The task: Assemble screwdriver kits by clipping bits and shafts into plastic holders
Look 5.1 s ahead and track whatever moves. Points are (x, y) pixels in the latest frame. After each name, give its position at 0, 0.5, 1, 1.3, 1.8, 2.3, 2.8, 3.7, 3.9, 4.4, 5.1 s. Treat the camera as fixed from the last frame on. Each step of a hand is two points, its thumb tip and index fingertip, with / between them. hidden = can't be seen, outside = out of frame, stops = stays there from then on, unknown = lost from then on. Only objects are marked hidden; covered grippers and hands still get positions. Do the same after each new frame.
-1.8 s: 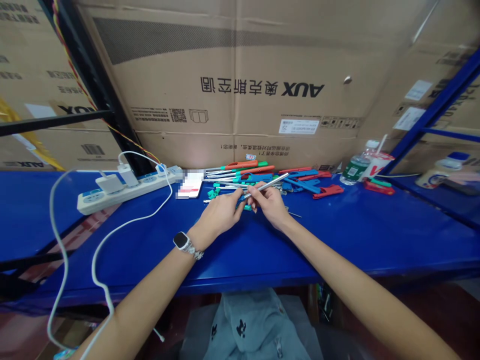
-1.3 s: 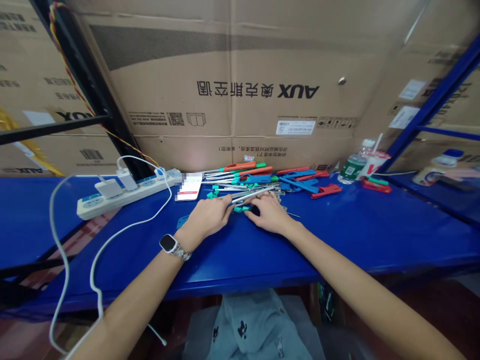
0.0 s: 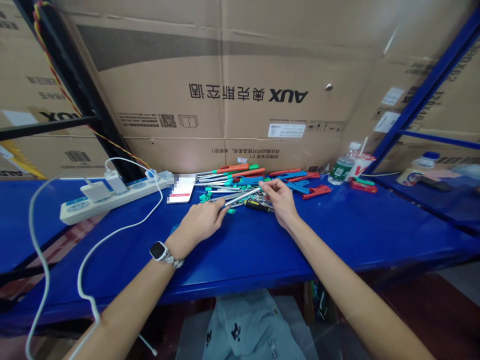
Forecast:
blue handle with metal shaft: (224, 205) (237, 204) (237, 203) (235, 204) (250, 194) (248, 192) (255, 184) (238, 165) stops
green plastic collar: (262, 185) (238, 204) (235, 205) (232, 207) (256, 191) (252, 188) (259, 179) (231, 164) stops
left hand: (227, 208)/(221, 211) (232, 211)/(231, 198) (231, 213)/(233, 197) (232, 211)/(236, 197) (227, 208)/(222, 209) (235, 210)/(233, 215) (243, 211)/(248, 201) (216, 172)/(223, 162) (220, 170)/(226, 164) (221, 171)/(225, 169) (244, 197)/(246, 198)
right hand: (260, 183)/(265, 188) (231, 195)/(249, 206) (235, 201)/(238, 202) (228, 202)/(237, 204) (260, 179)/(260, 189) (251, 178)/(258, 187) (236, 197)/(235, 199) (254, 170)/(245, 163) (251, 164)/(242, 158) (253, 166)/(246, 161) (271, 201)/(266, 199)

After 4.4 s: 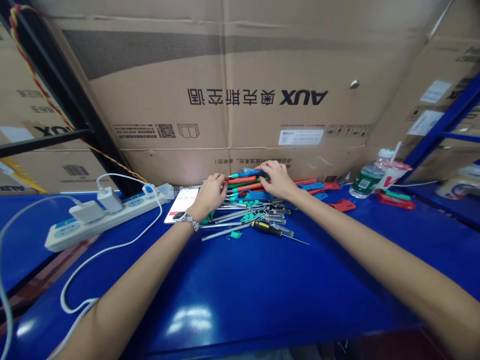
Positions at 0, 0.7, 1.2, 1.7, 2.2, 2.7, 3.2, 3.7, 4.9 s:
blue plastic holder half-shell: hidden hidden (302, 197) (306, 194) (307, 187) (278, 221) (254, 264) (247, 266) (247, 266)
left hand: (225, 184)/(230, 182) (252, 218)/(254, 218) (288, 206)/(289, 201) (286, 205)/(288, 205) (288, 207)/(290, 205) (279, 228)/(278, 208) (241, 266)/(242, 245) (228, 207)/(230, 207) (230, 204)/(243, 194)
right hand: (262, 178)/(254, 172) (284, 223)/(278, 220) (309, 204)/(305, 196) (314, 193)/(307, 192) (318, 192)/(311, 190) (282, 217)/(279, 210) (260, 219)/(257, 222) (244, 205)/(244, 204) (249, 220)/(244, 197)

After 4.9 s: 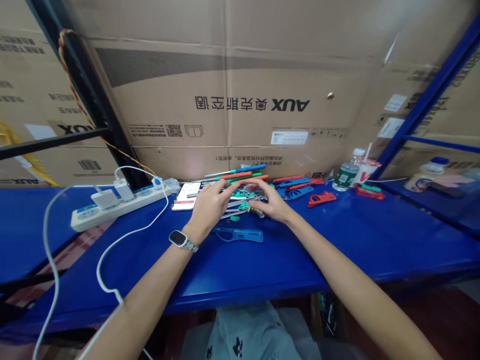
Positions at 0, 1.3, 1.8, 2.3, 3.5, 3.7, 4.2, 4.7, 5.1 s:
blue plastic holder half-shell: (247, 235) (247, 235) (237, 233) (236, 232) (240, 234) (244, 237) (249, 235) stops
silver metal shaft: (231, 212) (211, 221) (203, 225) (204, 227) (204, 236) (205, 242) hidden hidden hidden
left hand: (231, 190)/(241, 183) (225, 212)/(220, 221) (217, 221)/(216, 228) (219, 223)/(224, 227) (237, 239)/(235, 227) (241, 245)/(238, 235) (244, 241)/(240, 244) (248, 230)/(245, 229) (246, 239)/(245, 239)
right hand: (246, 202)/(242, 185) (243, 224)/(244, 228) (239, 230)/(241, 233) (243, 232)/(241, 232) (241, 225)/(241, 227) (244, 221)/(240, 217) (254, 223)/(247, 222) stops

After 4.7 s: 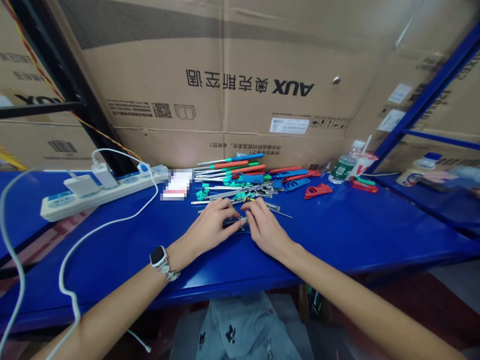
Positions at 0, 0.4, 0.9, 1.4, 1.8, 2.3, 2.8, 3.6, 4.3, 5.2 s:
silver metal shaft: hidden hidden hidden hidden hidden hidden (191, 233) (186, 235) (185, 243) hidden
left hand: (243, 222)/(240, 221) (241, 232)/(240, 232) (239, 232)/(234, 238) (237, 232)/(233, 236) (235, 231)/(231, 235) (238, 229)/(239, 226) (241, 226)/(245, 225) (241, 228)/(242, 222) (243, 228)/(244, 217) (226, 220)/(232, 222)
right hand: (248, 214)/(239, 213) (249, 215)/(241, 214) (247, 217)/(241, 216) (243, 219)/(245, 221) (247, 227)/(244, 226) (252, 233)/(239, 225) (258, 232)/(250, 222) (252, 229)/(250, 222) (250, 228)/(247, 220) (241, 225)/(237, 215)

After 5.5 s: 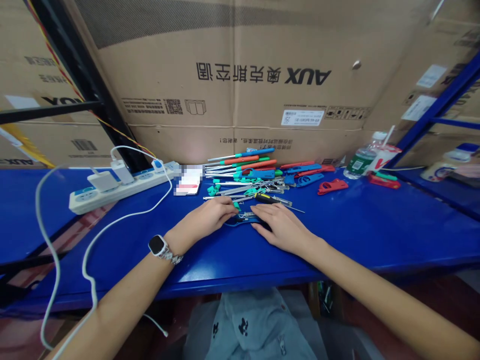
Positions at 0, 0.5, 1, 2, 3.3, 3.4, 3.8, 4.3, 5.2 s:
left hand: (236, 212)/(240, 217) (239, 220)/(240, 216) (242, 225)/(242, 215) (244, 224)/(244, 214) (242, 222)/(244, 218) (243, 222)/(246, 216) (245, 222)/(245, 222) (246, 221)/(246, 222) (221, 221)/(224, 214)
right hand: (251, 225)/(245, 212) (254, 223)/(247, 215) (253, 218)/(251, 216) (253, 216)/(249, 216) (255, 230)/(245, 210) (255, 230)/(245, 210) (257, 229)/(248, 201) (263, 231)/(257, 215) (252, 217)/(245, 209)

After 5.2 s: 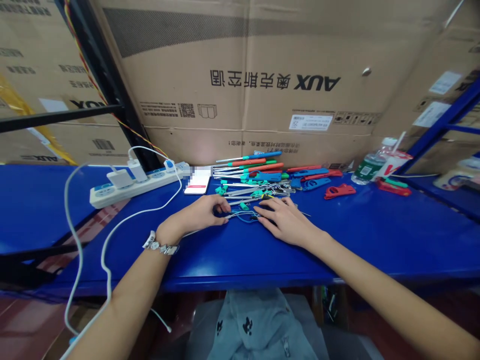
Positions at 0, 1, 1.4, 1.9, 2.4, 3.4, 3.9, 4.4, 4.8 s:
blue plastic holder half-shell: (257, 217) (251, 217) (250, 218) (251, 217) (251, 217) (252, 217) (269, 218) stops
silver metal shaft: (210, 222) (215, 218) (215, 217) (216, 215) (218, 214) (223, 212) (223, 211) (229, 211) (229, 211)
left hand: (229, 220)/(231, 214) (229, 216)/(231, 215) (232, 214)/(236, 213) (231, 212)/(236, 215) (229, 211)/(232, 218) (231, 213)/(235, 217) (235, 216)/(238, 205) (248, 195)/(249, 197) (270, 191)/(271, 194)
right hand: (259, 218)/(252, 210) (240, 220)/(235, 214) (240, 220)/(233, 215) (240, 219)/(233, 214) (240, 219)/(233, 213) (243, 218)/(237, 214) (254, 197)/(250, 199) (274, 194)/(270, 196) (290, 194)/(285, 196)

